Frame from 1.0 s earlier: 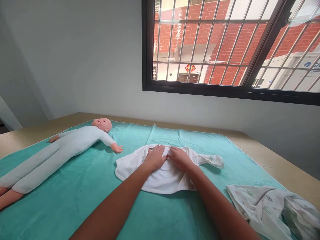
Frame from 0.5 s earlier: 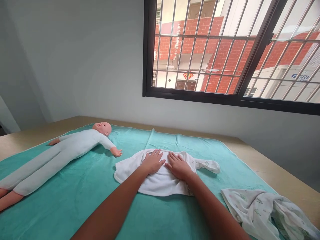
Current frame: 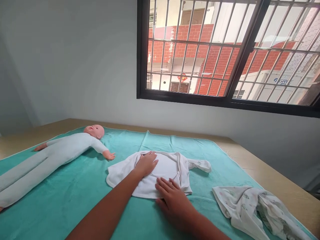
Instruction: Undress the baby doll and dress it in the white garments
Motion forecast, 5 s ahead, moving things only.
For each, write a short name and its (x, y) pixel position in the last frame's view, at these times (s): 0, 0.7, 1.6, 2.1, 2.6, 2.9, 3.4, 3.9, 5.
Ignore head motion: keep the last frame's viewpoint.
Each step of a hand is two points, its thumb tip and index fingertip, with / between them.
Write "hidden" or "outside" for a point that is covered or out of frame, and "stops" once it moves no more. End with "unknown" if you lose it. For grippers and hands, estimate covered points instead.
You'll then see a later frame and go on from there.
left hand: (158, 160)/(159, 156) (162, 209)/(170, 193) (163, 215)/(173, 201) (160, 209)/(171, 209) (153, 188)/(152, 192) (153, 189)/(151, 193) (143, 184)/(131, 188) (125, 200)/(131, 191) (145, 175)/(151, 173)
right hand: (157, 198)/(153, 184) (188, 188)/(196, 199) (198, 187)/(193, 181) (196, 198)/(182, 190) (199, 197)/(186, 201) (199, 190)/(195, 200) (197, 199)/(186, 200) (147, 190)/(147, 174) (128, 207)/(128, 185)

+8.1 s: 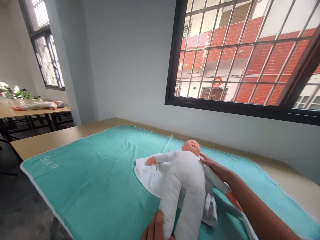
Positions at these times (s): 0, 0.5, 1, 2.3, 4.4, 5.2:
baby doll: (186, 173) (183, 172) (180, 171) (176, 171) hidden (176, 174)
white printed baby shirt: (159, 179) (159, 179) (159, 179) (156, 173) (164, 165) (163, 167)

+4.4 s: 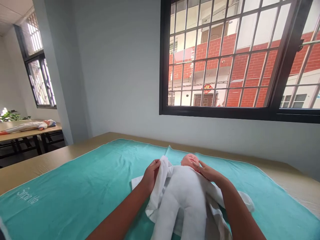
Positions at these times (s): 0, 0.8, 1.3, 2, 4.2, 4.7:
white printed baby shirt: (160, 187) (157, 189) (162, 178) (163, 182) (166, 198) (162, 194)
left hand: (161, 162)/(162, 164) (180, 167)/(180, 171) (184, 215)/(178, 211) (181, 232)/(169, 234) (131, 169)/(134, 167) (171, 169)/(174, 165)

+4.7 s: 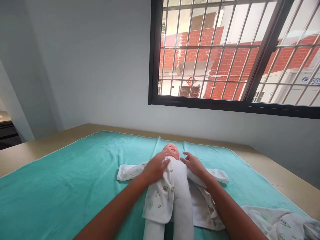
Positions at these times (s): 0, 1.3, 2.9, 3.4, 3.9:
baby doll: (173, 183) (171, 190) (171, 191) (168, 190) (168, 190)
white printed baby shirt: (164, 187) (187, 197) (186, 188) (182, 190) (181, 192)
left hand: (168, 159)/(169, 155) (200, 163)/(200, 161) (189, 161)/(187, 161) (178, 167)/(180, 163) unknown
right hand: (182, 158)/(183, 154) (200, 184)/(205, 188) (190, 193)/(185, 178) (180, 229)/(169, 206) outside/(166, 234)

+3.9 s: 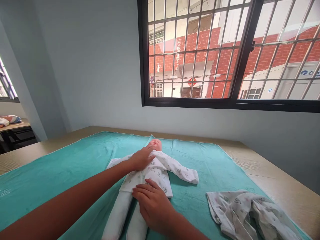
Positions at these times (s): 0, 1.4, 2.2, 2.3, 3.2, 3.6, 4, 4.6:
white printed baby pants: (250, 215) (250, 215) (250, 215) (250, 215) (250, 215) (259, 223) (263, 225) (162, 175)
right hand: (141, 203)/(129, 197) (147, 154)/(150, 156) (154, 144)/(154, 149) (154, 144)/(154, 149) (150, 145)/(150, 146) (218, 209)/(213, 199) (284, 235)/(270, 213) (170, 149)/(165, 149)

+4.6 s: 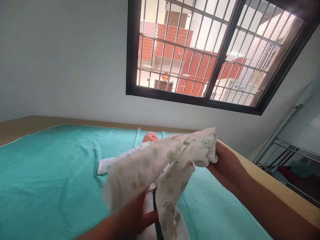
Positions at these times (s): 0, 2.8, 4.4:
white printed baby pants: (167, 167) hidden (236, 190)

